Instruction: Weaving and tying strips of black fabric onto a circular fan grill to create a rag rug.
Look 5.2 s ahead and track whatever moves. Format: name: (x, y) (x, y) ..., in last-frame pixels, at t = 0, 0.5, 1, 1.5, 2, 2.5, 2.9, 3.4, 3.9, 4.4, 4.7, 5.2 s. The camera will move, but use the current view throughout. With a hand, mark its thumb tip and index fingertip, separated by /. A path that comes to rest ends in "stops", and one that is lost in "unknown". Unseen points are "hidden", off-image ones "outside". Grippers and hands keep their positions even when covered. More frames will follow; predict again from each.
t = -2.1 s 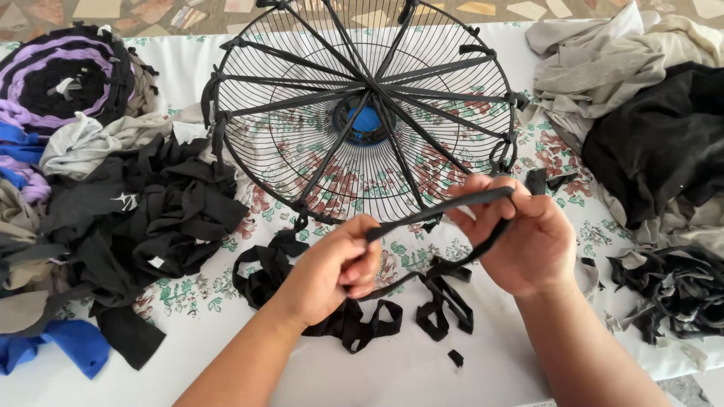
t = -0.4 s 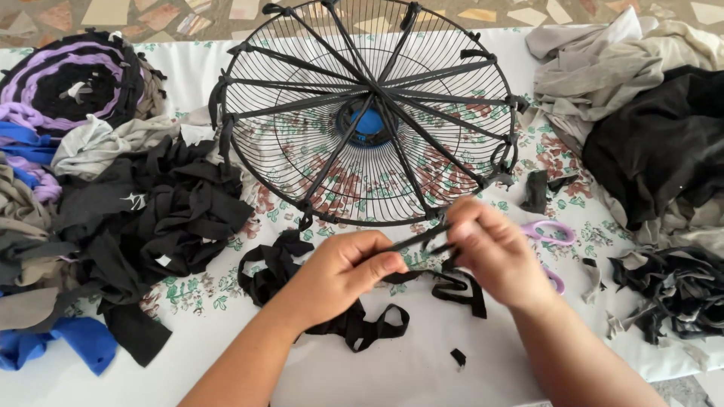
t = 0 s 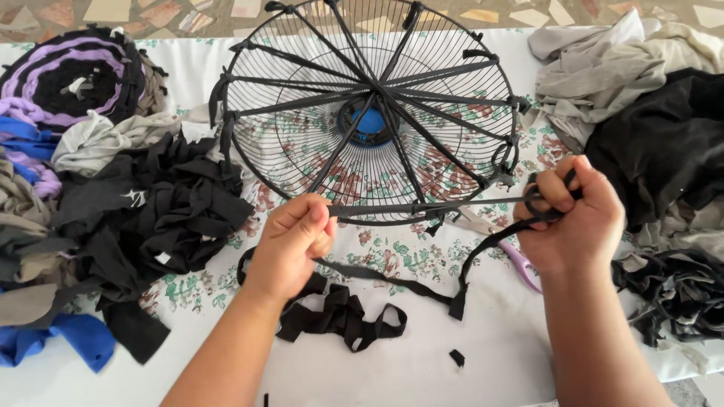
purple-handled scissors: (511, 251) (511, 251) (511, 251) (511, 251) (511, 251) (511, 251) (511, 251) (511, 251) (511, 251) (495, 245) (494, 274) (434, 303)
long black fabric strip: (430, 206) (410, 259) (431, 221) (426, 236) (432, 205) (439, 218) (451, 215) (403, 262) (417, 274) (412, 274) (406, 276) (390, 279)
left hand: (315, 208)/(325, 224) (403, 264)/(407, 268) (325, 214)/(334, 223) (392, 270)/(397, 273) (329, 216)/(338, 232) (386, 251)/(393, 251) (374, 245)/(377, 251) (382, 256)/(383, 254) (381, 258)/(370, 261) (377, 239)/(376, 227) (351, 215)/(353, 205) (347, 219)/(347, 206)
right hand: (580, 159)/(578, 188) (414, 273)/(407, 258) (592, 147)/(577, 184) (494, 219)/(481, 243) (569, 159)/(561, 177) (509, 199)/(490, 207) (597, 160)/(578, 184) (433, 260)/(421, 248) (520, 230)/(520, 222) (516, 263)/(514, 229) (537, 281)/(527, 258) (444, 338)/(443, 318)

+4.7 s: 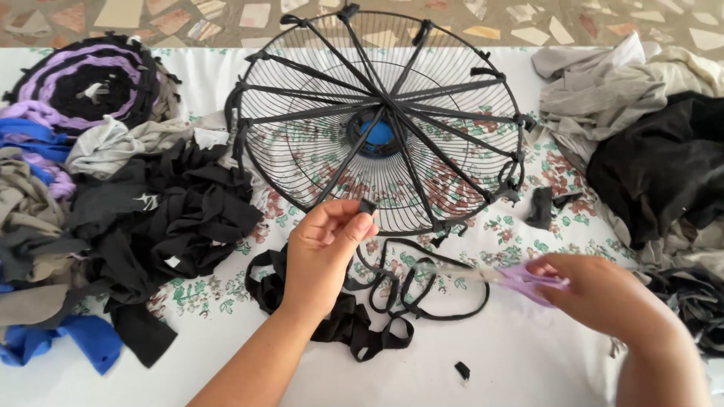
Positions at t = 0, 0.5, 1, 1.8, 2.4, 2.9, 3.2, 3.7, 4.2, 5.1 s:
purple-handled scissors: (506, 278) (449, 306) (444, 313) (441, 305) (519, 269) (526, 266) (480, 256) (490, 224) (497, 236) (497, 236)
long black fabric strip: (416, 280) (401, 283) (405, 283) (406, 288) (421, 281) (422, 285) (428, 285) (431, 284) (462, 222) (494, 172)
left hand: (363, 219)/(365, 209) (360, 223)/(360, 210) (363, 224)/(364, 208) (397, 247)/(399, 228) (375, 224)/(379, 204) (392, 238)/(390, 216) (408, 252)/(397, 233) (409, 251)/(401, 244) (416, 271)/(424, 260) (378, 236)/(397, 230)
right hand: (542, 289)/(532, 267) (451, 343)/(450, 323) (455, 352)/(453, 331) (460, 348)/(439, 324) (512, 297)/(521, 280) (556, 294)/(558, 253) (496, 277)/(476, 233) (527, 254)/(506, 239) (599, 110)/(577, 122) (651, 97)/(634, 113)

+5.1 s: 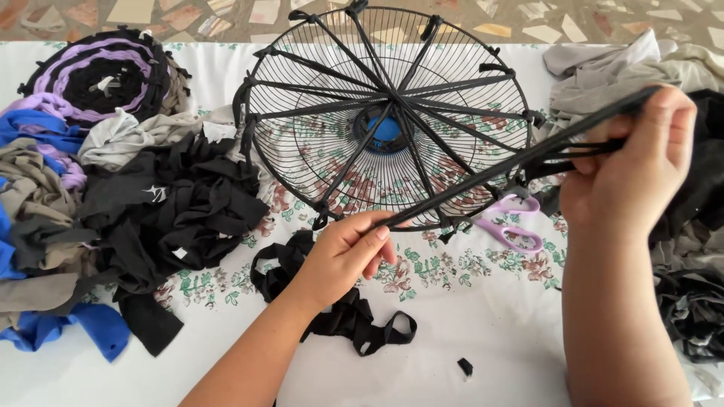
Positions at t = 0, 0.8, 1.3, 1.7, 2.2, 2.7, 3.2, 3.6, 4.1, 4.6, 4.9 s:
long black fabric strip: (503, 167) (415, 204) (416, 206) (474, 218) (503, 211) (450, 215) (451, 226) (502, 190) (463, 192) (464, 191) (481, 180)
left hand: (385, 232)/(404, 226) (341, 230)/(362, 213) (399, 245)/(393, 190) (366, 213)/(371, 203) (383, 241)/(379, 235) (383, 235)/(378, 221) (382, 230)/(365, 211) (420, 269)/(396, 275) (433, 285)/(399, 237) (435, 291)/(400, 234) (437, 292)/(406, 235)
right hand: (667, 92)/(650, 109) (452, 205)/(438, 196) (435, 218)/(416, 187) (522, 173)/(510, 177) (633, 117)/(619, 129) (448, 179)/(441, 168) (444, 249)/(431, 217) (519, 181)/(513, 170) (453, 204)/(443, 185) (467, 178)/(464, 167) (408, 216)/(399, 212)

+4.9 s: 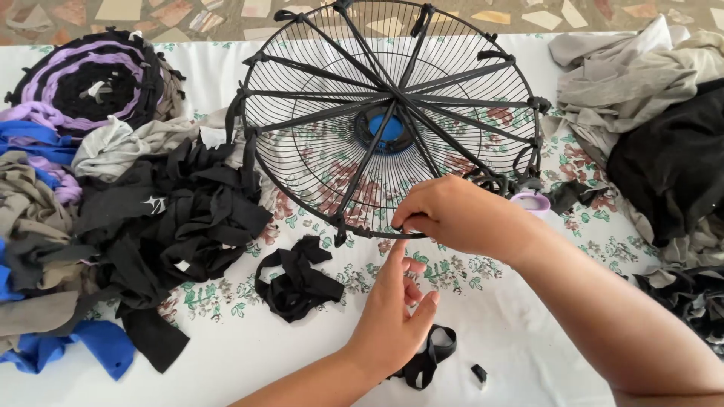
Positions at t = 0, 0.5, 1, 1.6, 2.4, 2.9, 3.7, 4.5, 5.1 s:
long black fabric strip: (481, 183) (475, 184) (477, 186) (476, 187) (425, 221) (409, 283) (406, 277) (391, 266) (417, 266)
left hand: (437, 300)/(404, 240) (388, 242)/(393, 247) (376, 242)/(387, 246) (390, 243)/(396, 243) (395, 252)/(395, 256) (399, 253)/(398, 257) (401, 259)/(397, 264) (374, 250)/(377, 254) (420, 300)/(412, 291)
right hand: (406, 222)/(396, 218) (401, 226)/(398, 218) (399, 218)/(382, 201) (409, 217)/(390, 206) (450, 210)/(434, 190) (421, 344)/(412, 340) (409, 244)/(386, 248) (412, 256)/(411, 252) (415, 249)/(408, 247)

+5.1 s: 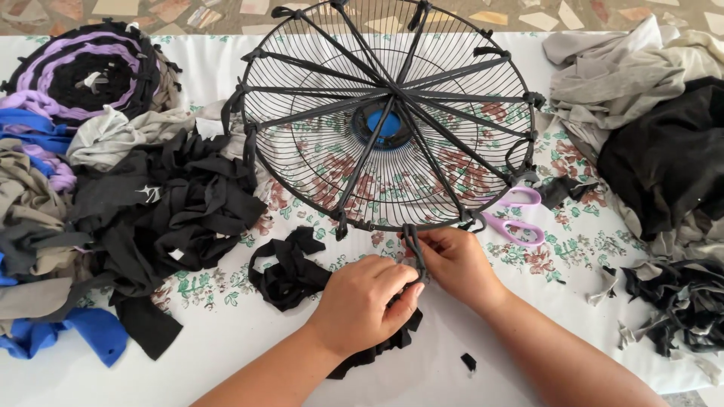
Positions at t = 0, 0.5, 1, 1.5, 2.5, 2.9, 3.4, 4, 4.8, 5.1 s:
long black fabric strip: (415, 258) (431, 267) (415, 239) (407, 250) (405, 268) (412, 258) (398, 256) (396, 246) (393, 256) (399, 252)
left hand: (418, 290)/(410, 281) (431, 308)/(430, 293) (386, 241)/(397, 236) (397, 239)/(401, 242) (401, 278)/(404, 276) (407, 269)/(411, 252) (398, 266)/(394, 251) (394, 257)/(391, 259) (386, 266)/(379, 263) (396, 256)/(403, 258)
right hand: (413, 242)/(407, 241) (432, 248)/(403, 231) (428, 206)/(412, 194) (419, 233)/(395, 215) (411, 252)/(394, 249) (409, 276)/(410, 259) (438, 252)/(433, 247) (410, 245)/(406, 245) (417, 270)/(396, 250) (417, 262)/(406, 245)

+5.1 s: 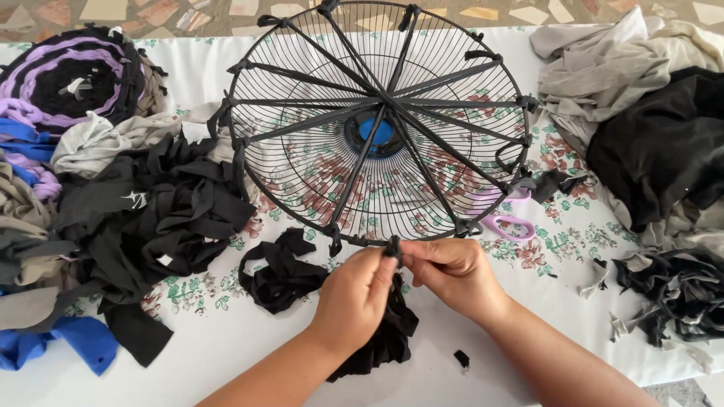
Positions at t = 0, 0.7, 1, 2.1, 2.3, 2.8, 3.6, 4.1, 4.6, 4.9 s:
black wire fan grill: (378, 123) (378, 124) (378, 124) (389, 106) (390, 107) (390, 111) (377, 128) (376, 126) (369, 123) (370, 122)
long black fabric strip: (394, 253) (405, 255) (413, 237) (405, 168) (425, 174) (395, 146) (420, 144) (411, 128) (408, 122) (409, 121)
left hand: (390, 258)/(398, 260) (393, 265)/(388, 256) (399, 265)/(395, 264) (292, 205)/(320, 222) (337, 224)/(350, 244) (302, 205)/(316, 214) (411, 287)/(411, 269) (418, 288)/(430, 273) (410, 285)/(429, 269) (410, 285)/(428, 271)
right hand: (412, 263)/(400, 247) (427, 263)/(429, 256) (443, 211)/(444, 204) (512, 193)/(494, 170) (437, 237)/(419, 213) (519, 173)/(532, 146) (437, 219)/(450, 221) (424, 166)/(433, 166) stops

